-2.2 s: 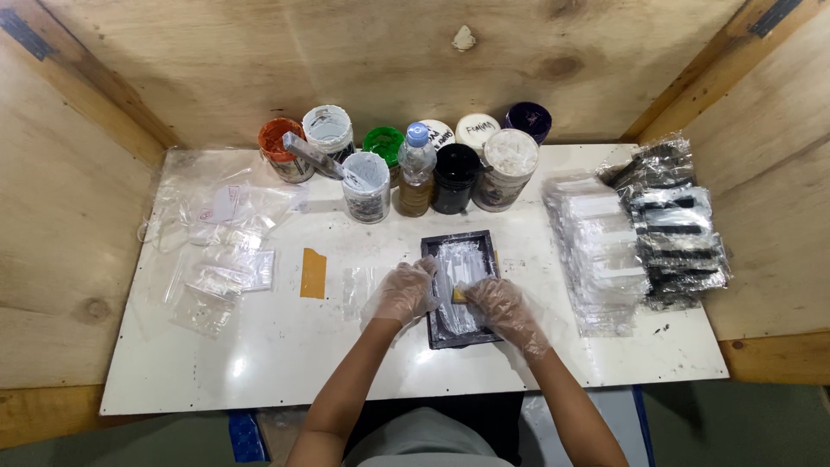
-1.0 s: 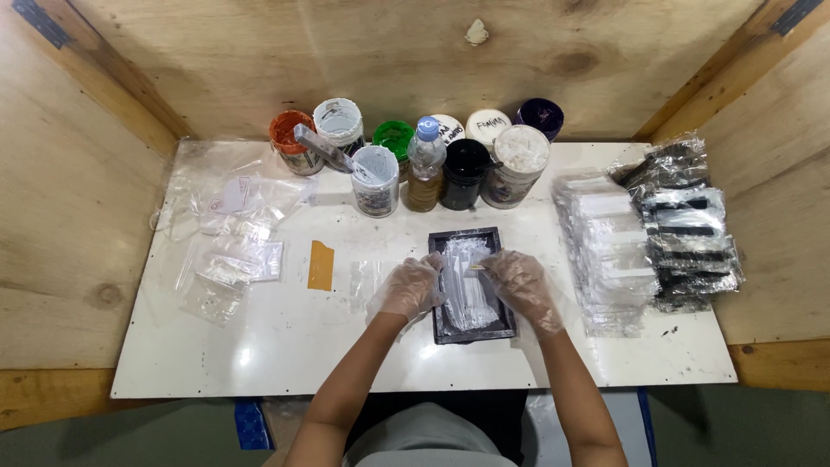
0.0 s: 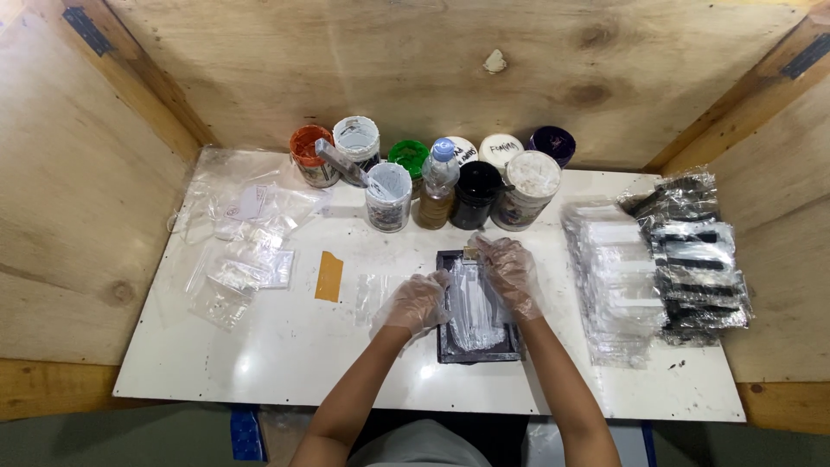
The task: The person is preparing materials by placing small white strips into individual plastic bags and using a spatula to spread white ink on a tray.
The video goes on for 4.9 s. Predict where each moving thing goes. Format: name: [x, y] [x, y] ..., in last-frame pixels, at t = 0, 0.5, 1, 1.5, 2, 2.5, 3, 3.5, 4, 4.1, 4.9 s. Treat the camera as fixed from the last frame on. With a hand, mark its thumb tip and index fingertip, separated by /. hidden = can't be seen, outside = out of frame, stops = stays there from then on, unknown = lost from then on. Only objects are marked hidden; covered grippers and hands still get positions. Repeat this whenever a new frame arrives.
dark screen-printing frame with white ink: [476, 306] [476, 306] [476, 306] [476, 306] [476, 306] [475, 300] [533, 287] [514, 291] [442, 296] stops
small yellow squeegee: [473, 253] [474, 252] [474, 252] [474, 252] [474, 252] [474, 252] [547, 236] [525, 238] [446, 244] [442, 244] [440, 249]
left hand: [451, 314]/[440, 283] [449, 314]/[438, 281] [438, 310]/[447, 261] [436, 300]/[419, 255] [425, 295]/[419, 278] [430, 295]/[407, 282] [431, 302]/[417, 279] [426, 292]/[414, 273] [420, 295]/[409, 279] [417, 296]/[406, 278] [421, 298]/[411, 282]
right hand: [484, 256]/[478, 247] [482, 243]/[490, 221] [550, 262]/[568, 234] [527, 274]/[587, 251] [495, 296]/[519, 270] [489, 293]/[503, 278] [547, 287]/[566, 279] [534, 288]/[549, 280] [468, 290]/[474, 278] [465, 290]/[471, 280] [475, 288]/[486, 279]

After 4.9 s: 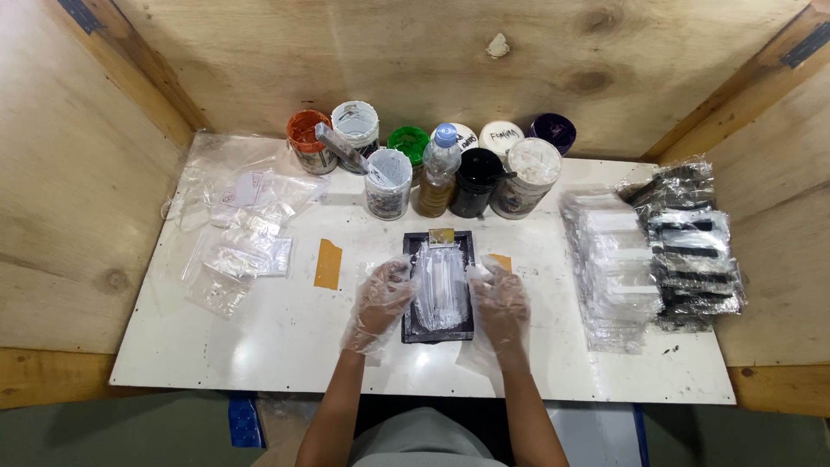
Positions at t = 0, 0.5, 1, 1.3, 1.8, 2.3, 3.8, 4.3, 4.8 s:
left hand: [421, 286]/[411, 270] [468, 344]/[488, 337] [487, 356]/[494, 359] [489, 343]/[499, 345] [437, 242]/[439, 219] [440, 273]/[370, 200] [432, 251]/[368, 204] [420, 264]/[325, 228] [416, 282]/[343, 232]
right hand: [474, 276]/[485, 267] [493, 226]/[501, 213] [521, 263]/[538, 224] [532, 248]/[536, 230] [414, 306]/[424, 280] [412, 304]/[419, 302] [407, 318]/[419, 317] [382, 330]/[400, 328] [395, 327]/[395, 330]

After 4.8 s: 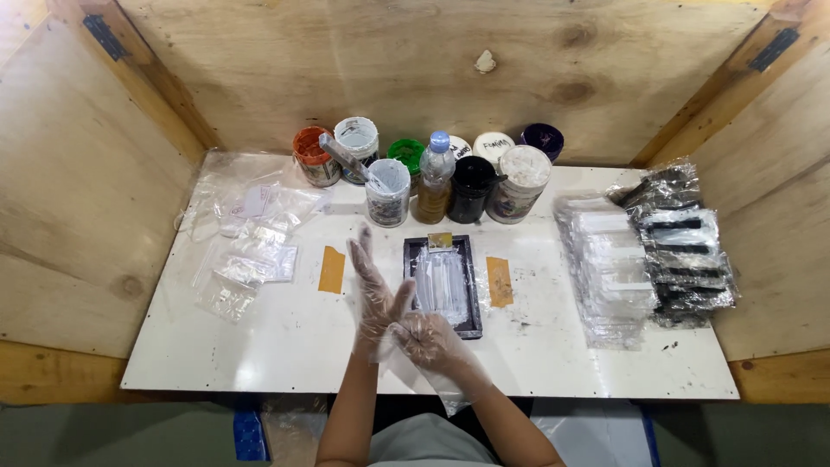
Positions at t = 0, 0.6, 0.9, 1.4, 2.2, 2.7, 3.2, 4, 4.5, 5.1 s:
small yellow squeegee: [441, 240] [441, 240] [441, 240] [441, 240] [441, 240] [441, 240] [441, 240] [439, 230] [440, 265] [447, 305]
left hand: [418, 283]/[348, 237] [379, 270]/[378, 265] [374, 271]/[378, 283] [355, 300]/[362, 306] [349, 300]/[357, 305] [349, 297]/[358, 306] [364, 291]/[367, 298] [416, 315]/[411, 274] [403, 284]/[406, 263] [417, 312]/[415, 266]
right hand: [399, 332]/[399, 335] [393, 335]/[410, 346] [416, 323]/[424, 333] [532, 260]/[527, 284] [524, 255]/[518, 282] [523, 256]/[518, 283] [506, 254]/[507, 280] [435, 241]/[438, 226] [457, 271]/[457, 271] [463, 304]/[459, 300]

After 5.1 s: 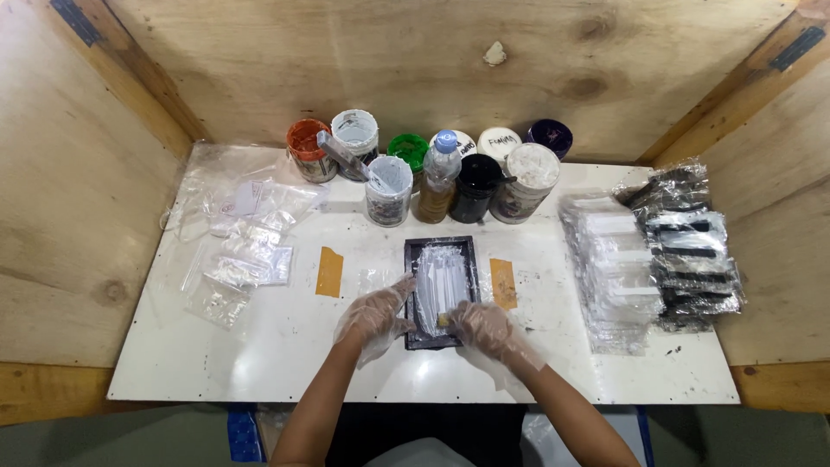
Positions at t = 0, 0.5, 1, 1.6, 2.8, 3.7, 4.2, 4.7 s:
dark screen-printing frame with white ink: [442, 292] [442, 292] [442, 292] [442, 292] [442, 292] [446, 294] [444, 295] [399, 281]
small yellow squeegee: [446, 319] [447, 298] [454, 331] [446, 277] [440, 248] [444, 246] [444, 246] [393, 224]
left hand: [416, 329]/[413, 279] [415, 336]/[415, 286] [416, 341]/[414, 287] [420, 337]/[415, 288] [421, 334]/[417, 283] [433, 323]/[409, 283] [420, 316]/[407, 286] [380, 306]/[367, 277]
right hand: [462, 313]/[457, 310] [451, 302]/[456, 303] [455, 325]/[463, 332] [474, 269]/[472, 266] [446, 241]/[449, 239] [496, 289]/[492, 280] [489, 291]/[493, 286] [490, 291]/[494, 288]

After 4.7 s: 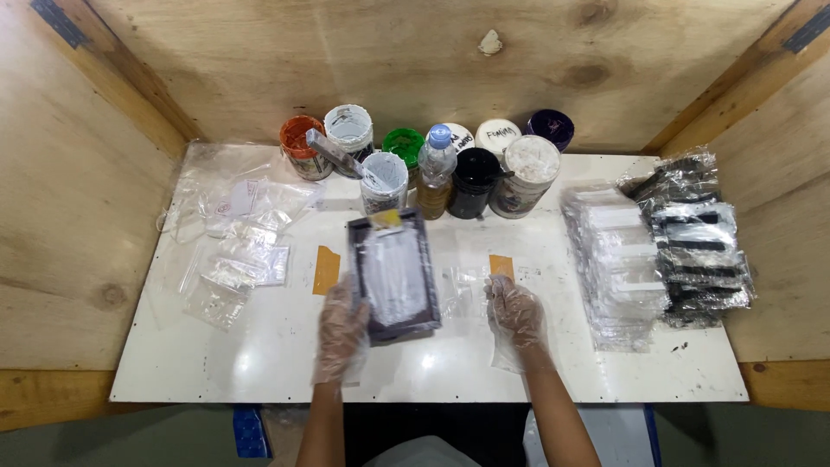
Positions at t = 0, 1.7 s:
dark screen-printing frame with white ink: [393, 276] [305, 286]
small yellow squeegee: [385, 219] [284, 232]
left hand: [373, 302]/[360, 273] [284, 319]/[258, 304]
right hand: [486, 285]/[490, 282] [409, 312]/[402, 287]

